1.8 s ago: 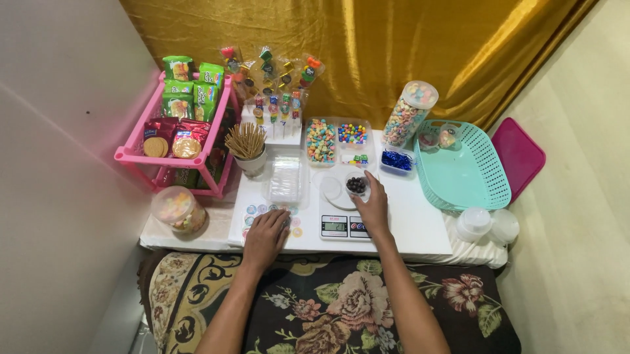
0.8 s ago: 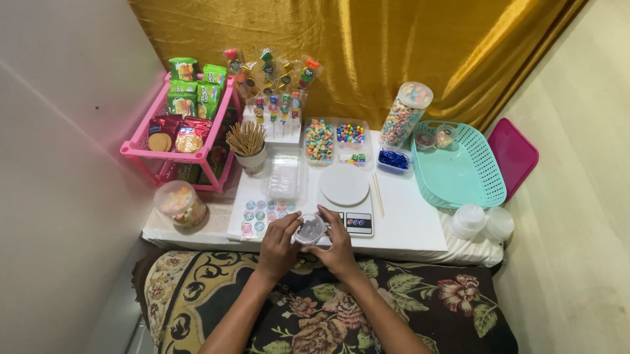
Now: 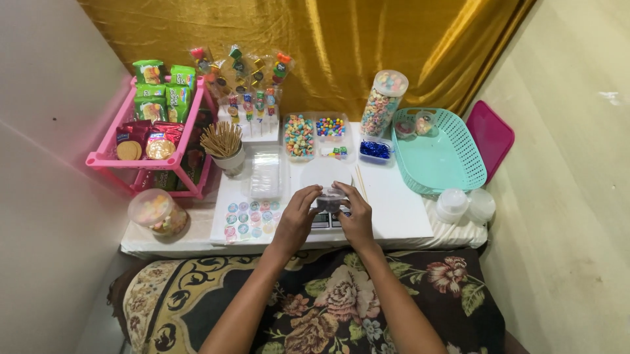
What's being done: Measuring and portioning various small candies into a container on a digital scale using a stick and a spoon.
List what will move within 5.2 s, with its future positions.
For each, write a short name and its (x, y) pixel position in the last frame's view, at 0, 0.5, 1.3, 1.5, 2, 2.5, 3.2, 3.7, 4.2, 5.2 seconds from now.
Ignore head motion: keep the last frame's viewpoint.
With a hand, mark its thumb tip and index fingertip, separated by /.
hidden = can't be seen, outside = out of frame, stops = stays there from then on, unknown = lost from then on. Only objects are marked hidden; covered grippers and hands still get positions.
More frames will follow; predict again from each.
small clear lidded cup of dark candies: (331, 202) (328, 209) (324, 211) (323, 212) (322, 211) (323, 211) (323, 210) (324, 200) (328, 186) (327, 175)
left hand: (321, 205)/(323, 189) (315, 210)/(320, 195) (318, 216)/(320, 196) (318, 216)/(319, 197) (315, 213)/(316, 198) (321, 216)/(317, 195) (320, 213)/(319, 194) (323, 204)/(321, 189) (320, 191)/(322, 178) (323, 188)/(326, 169)
right hand: (330, 206)/(333, 183) (322, 211)/(325, 193) (322, 213)/(321, 201) (322, 214)/(321, 201) (319, 214)/(328, 200) (317, 213)/(323, 203) (317, 212)/(321, 198) (322, 201)/(323, 191) (330, 195)/(331, 175) (332, 185)/(334, 164)

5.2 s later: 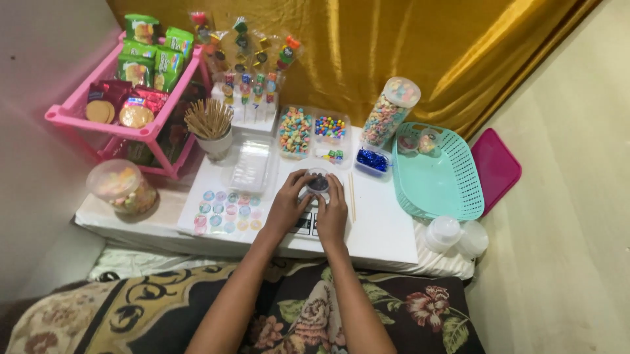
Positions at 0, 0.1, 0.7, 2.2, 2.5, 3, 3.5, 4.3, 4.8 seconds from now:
small clear lidded cup of dark candies: (317, 183) (318, 183) (318, 183) (321, 170) (321, 171) (320, 172) (320, 172) (319, 173) (324, 174)
left hand: (311, 197)/(317, 177) (311, 196)/(317, 176) (312, 196)/(316, 176) (305, 184)/(307, 158) (285, 180)/(299, 168) (243, 207)/(253, 203) (241, 216)/(252, 206) (244, 208)/(251, 208) (245, 208)/(248, 208)
right hand: (320, 195)/(326, 173) (321, 197)/(327, 174) (320, 198)/(326, 177) (329, 188)/(334, 162) (328, 187)/(331, 163) stops

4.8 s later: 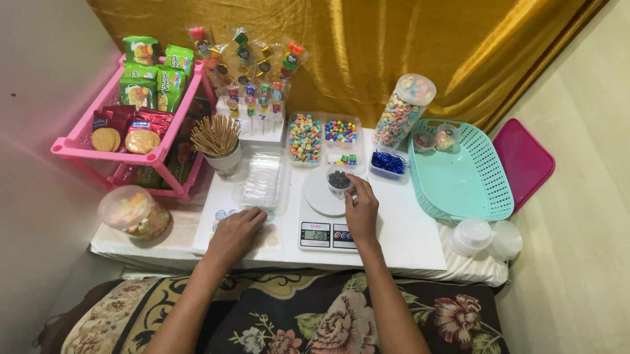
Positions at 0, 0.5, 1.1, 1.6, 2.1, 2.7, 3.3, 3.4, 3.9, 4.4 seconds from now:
small round sticker: hidden hidden (310, 192) (331, 182) stops
left hand: (259, 223)/(262, 222) (257, 229)/(257, 223) (304, 199)/(311, 189) (326, 178)/(332, 179) (330, 179)/(338, 178) (329, 179)/(339, 174) (335, 186)/(341, 178) stops
right hand: (348, 194)/(346, 174) (349, 196)/(346, 179) (348, 197)/(341, 186) (348, 196)/(342, 185) (351, 194)/(344, 183) (351, 194)/(344, 184) (349, 197)/(337, 188) stops

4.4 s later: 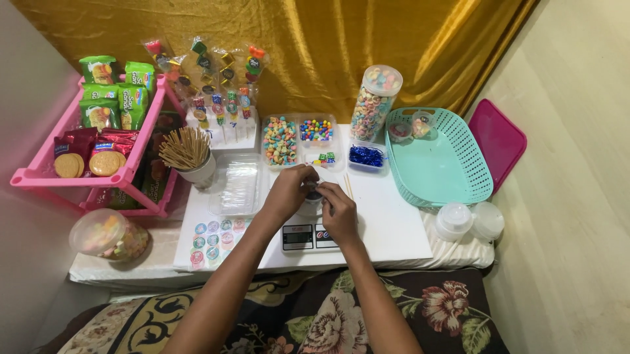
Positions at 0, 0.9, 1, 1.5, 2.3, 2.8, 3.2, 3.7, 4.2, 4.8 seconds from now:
left hand: (309, 189)/(317, 182) (310, 189)/(310, 185) (309, 190)/(310, 186) (309, 191)/(309, 185) (307, 191)/(310, 185) (310, 202)/(310, 184) stops

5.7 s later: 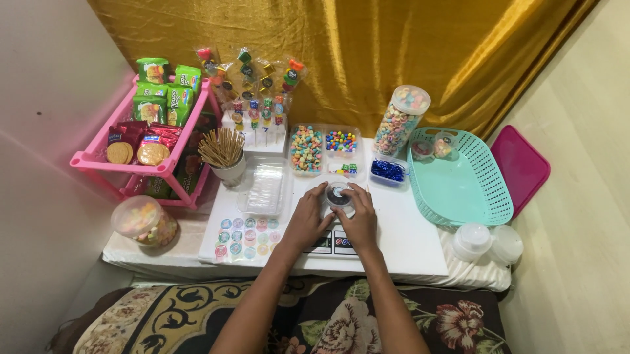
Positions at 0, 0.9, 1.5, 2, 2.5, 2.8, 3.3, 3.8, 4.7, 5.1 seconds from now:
small clear lidded cup of dark candies: (339, 196) (431, 171) (441, 179) (448, 175) (456, 168) (459, 168) (461, 161) (458, 156) (458, 151) (457, 149)
small round sticker: (338, 193) (431, 166) (444, 175) (450, 171) (458, 165) (460, 165) (462, 157) (461, 153) (460, 147) (460, 144)
left hand: (336, 211)/(328, 181) (327, 203)/(319, 186) (323, 201)/(319, 188) (322, 201)/(320, 188) (320, 201)/(319, 189) (321, 201)/(321, 189) (318, 202)/(320, 188) (317, 198)/(318, 187) (317, 198)/(318, 187) (318, 203)/(319, 189)
right hand: (332, 208)/(340, 195) (420, 173)/(434, 166) (439, 185)/(453, 177) (434, 186)/(446, 179) (430, 182)/(456, 169) (431, 185)/(452, 174) (431, 178)/(455, 165) (431, 174)/(452, 163) (436, 166)/(452, 158) (450, 157)/(461, 148)

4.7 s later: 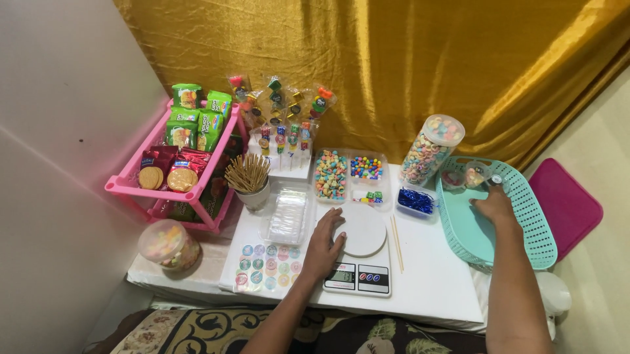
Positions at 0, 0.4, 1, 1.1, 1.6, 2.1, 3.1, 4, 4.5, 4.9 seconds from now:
empty clear cup with hinged lid: (522, 286) (522, 286) (522, 286) (522, 286) (521, 283) (521, 280) (531, 258) (373, 239) stops
left hand: (345, 234)/(345, 222) (345, 238)/(346, 223) (349, 238)/(349, 225) (350, 238)/(349, 225) (347, 241)/(345, 219) (347, 240)/(343, 216) (346, 240)/(345, 225) (347, 237)/(335, 206) (342, 236)/(346, 213) (341, 235)/(337, 211)
right hand: (470, 198)/(487, 190) (487, 193)/(500, 184) (457, 259)/(463, 245) (459, 261)/(464, 247) (501, 273)/(523, 271) (517, 272)/(535, 264) (519, 254)/(538, 236) (388, 240)/(377, 229) (418, 240)/(414, 237) (410, 255)/(414, 255)

